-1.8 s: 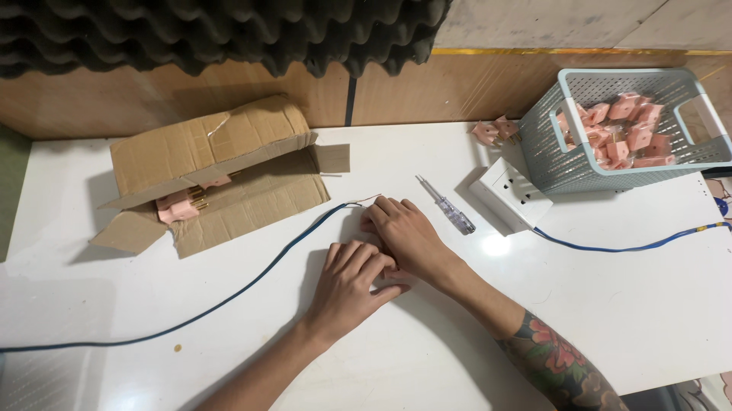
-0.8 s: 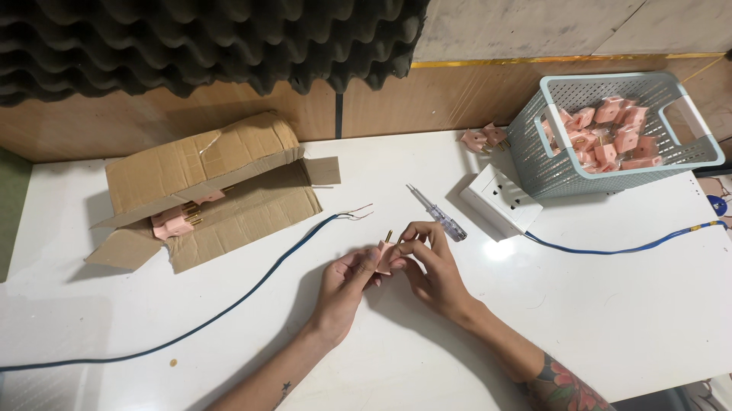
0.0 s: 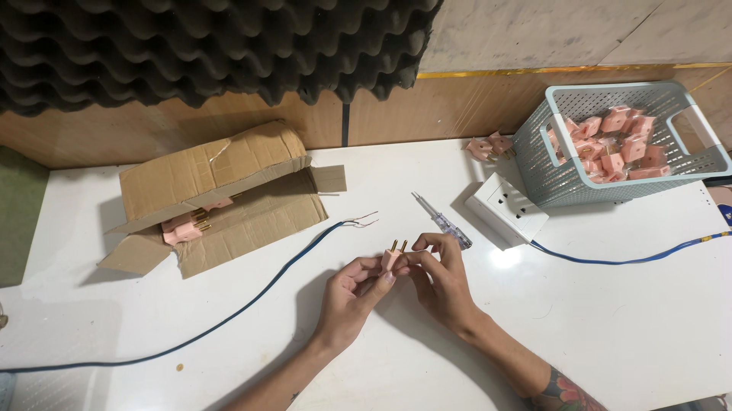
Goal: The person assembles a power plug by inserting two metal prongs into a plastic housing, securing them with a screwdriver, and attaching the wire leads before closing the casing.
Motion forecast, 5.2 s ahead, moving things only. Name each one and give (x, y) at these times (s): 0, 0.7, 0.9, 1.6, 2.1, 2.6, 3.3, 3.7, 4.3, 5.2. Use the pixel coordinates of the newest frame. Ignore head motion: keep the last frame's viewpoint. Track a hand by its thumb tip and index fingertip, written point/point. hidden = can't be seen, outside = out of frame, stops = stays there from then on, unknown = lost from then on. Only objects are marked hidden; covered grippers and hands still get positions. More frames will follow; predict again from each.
pink two-pin plug: (391, 259) (389, 261) (388, 260) (391, 257) (373, 248) (369, 247) (371, 249) (372, 249) (372, 248) (369, 256)
clear-handled tester screwdriver: (443, 223) (443, 223) (443, 223) (443, 223) (442, 216) (425, 264) (421, 268) (422, 270) (422, 270) (406, 265)
left hand: (392, 275)/(398, 260) (393, 274)/(399, 261) (392, 274)/(396, 262) (387, 270)/(391, 261) (370, 258)/(378, 257) (367, 258)/(372, 257) (369, 261)/(371, 258) (371, 263)/(371, 258) (370, 263)/(368, 258) (368, 271)/(356, 273)
right hand: (410, 258)/(403, 260) (409, 256)/(405, 259) (409, 256)/(403, 258) (402, 261)/(406, 241) (451, 226)/(455, 218) (429, 270)/(428, 258) (428, 273)/(425, 263) (424, 278)/(423, 265) (422, 278)/(425, 266) (414, 278)/(415, 257)

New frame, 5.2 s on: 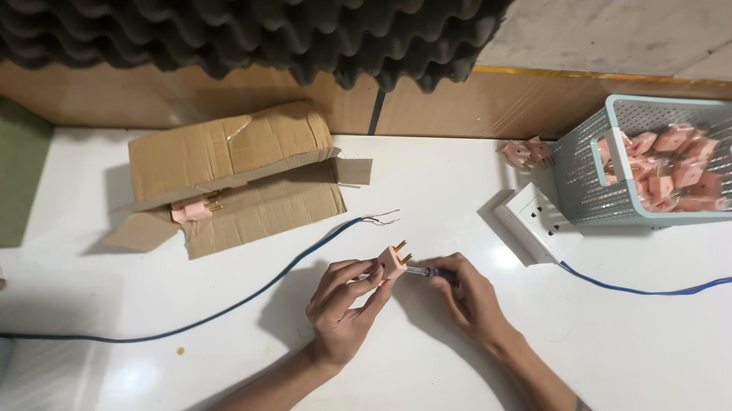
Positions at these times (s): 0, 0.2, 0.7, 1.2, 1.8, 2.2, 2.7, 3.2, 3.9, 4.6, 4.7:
pink two-pin plug: (392, 263) (398, 272) (405, 284) (406, 285) (409, 285) (410, 285) (411, 290) (411, 287) (404, 270) (412, 271) (415, 273)
clear-handled tester screwdriver: (426, 272) (434, 272) (436, 277) (437, 279) (444, 278) (439, 279) (440, 284) (442, 286) (444, 277) (451, 231) (450, 233)
left hand: (388, 278)/(377, 281) (392, 288)/(383, 291) (397, 295)/(391, 295) (398, 296)/(393, 294) (401, 297)/(394, 296) (401, 298)/(396, 297) (401, 302)/(398, 299) (402, 300)/(398, 298) (396, 290)/(386, 282) (399, 288)/(394, 273) (402, 289)/(396, 273)
right hand: (432, 285)/(436, 263) (435, 279)/(438, 270) (443, 282)/(433, 275) (442, 282)/(427, 275) (443, 283)/(443, 273) (439, 287)/(437, 275) (441, 284)/(440, 278) (444, 290)/(436, 284) (455, 275)/(441, 287) (458, 244)/(456, 222) (457, 253)/(454, 228)

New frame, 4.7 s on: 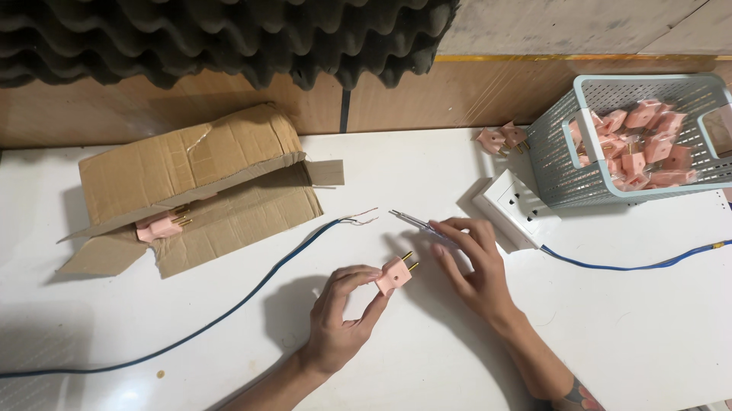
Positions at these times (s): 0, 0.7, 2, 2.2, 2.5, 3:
pink two-pin plug: (395, 274) (397, 287) (399, 282) (402, 259) (240, 282) (169, 230)
left hand: (383, 291)/(375, 276) (397, 299)/(384, 278) (394, 291)/(385, 264) (384, 273)/(369, 236) (358, 265)/(350, 236) (344, 281)/(335, 219)
right hand: (437, 249)/(432, 225) (393, 304)/(392, 273) (413, 283)/(410, 256) (419, 264)/(421, 238) (283, 264)/(281, 231) (208, 216)/(219, 197)

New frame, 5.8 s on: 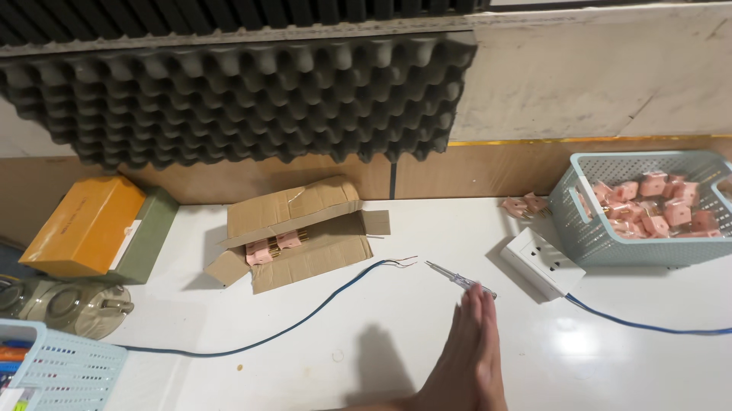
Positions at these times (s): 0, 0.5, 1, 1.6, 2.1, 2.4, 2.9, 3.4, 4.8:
pink two-pin plug: (515, 207) (515, 207) (508, 208) (498, 209) (438, 286) (431, 281) (432, 293) (431, 308) (430, 310)
clear-handled tester screwdriver: (461, 281) (461, 281) (461, 281) (461, 281) (461, 281) (462, 274) (477, 274) (478, 295) (466, 317)

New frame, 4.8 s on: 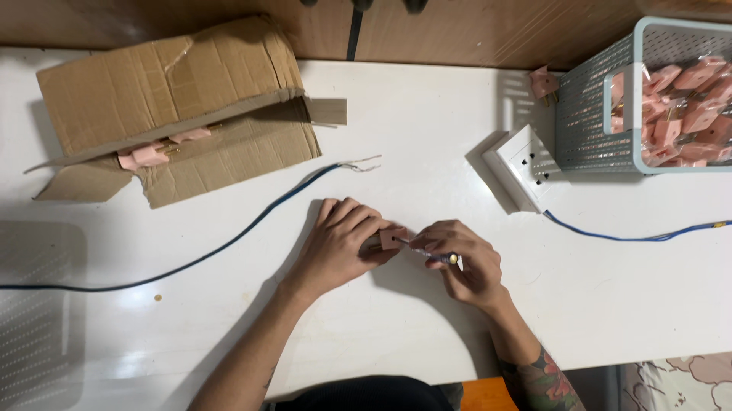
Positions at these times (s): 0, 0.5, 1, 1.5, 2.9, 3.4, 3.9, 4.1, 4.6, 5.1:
clear-handled tester screwdriver: (432, 252) (431, 254) (421, 246) (418, 245) (422, 244) (422, 243) (423, 246) (425, 244) stops
right hand: (427, 263)/(425, 251) (425, 262)/(425, 251) (421, 258)/(426, 242) (431, 247)/(420, 252) (430, 263)/(427, 239) (429, 260)/(429, 236) (431, 258)/(434, 229) (429, 262)/(435, 227) (429, 257)/(431, 230) (431, 256)/(434, 229)

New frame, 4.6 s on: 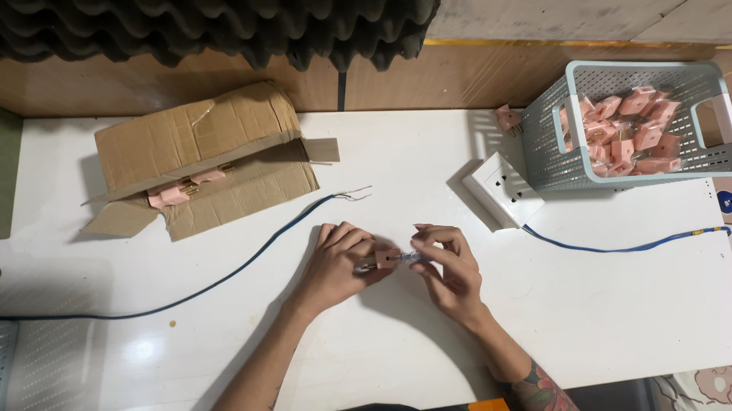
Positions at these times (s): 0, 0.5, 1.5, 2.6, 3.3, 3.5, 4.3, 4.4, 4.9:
pink two-pin plug: (387, 259) (386, 255) (384, 251) (357, 215) (338, 205) (328, 203) (338, 209) (342, 212) (380, 257)
clear-handled tester screwdriver: (412, 258) (415, 255) (430, 251) (424, 251) (404, 230) (384, 262) (401, 227) (402, 225) (420, 211)
small dark screw: hidden hidden hidden (390, 270) (390, 270) (365, 270) (381, 214) stops
left hand: (397, 272)/(387, 252) (394, 275)/(386, 242) (384, 265)/(387, 240) (351, 230)/(350, 212) (337, 220)/(328, 201) (330, 217)/(317, 198) (341, 220)/(326, 196) (347, 222)/(339, 200) (361, 261)/(380, 265)
right hand: (415, 264)/(413, 238) (417, 264)/(416, 237) (441, 254)/(448, 229) (445, 249)/(436, 239) (422, 245)/(420, 232) (399, 271)/(398, 258) (417, 241)/(417, 230) (417, 238)/(419, 226) (432, 225)/(434, 211)

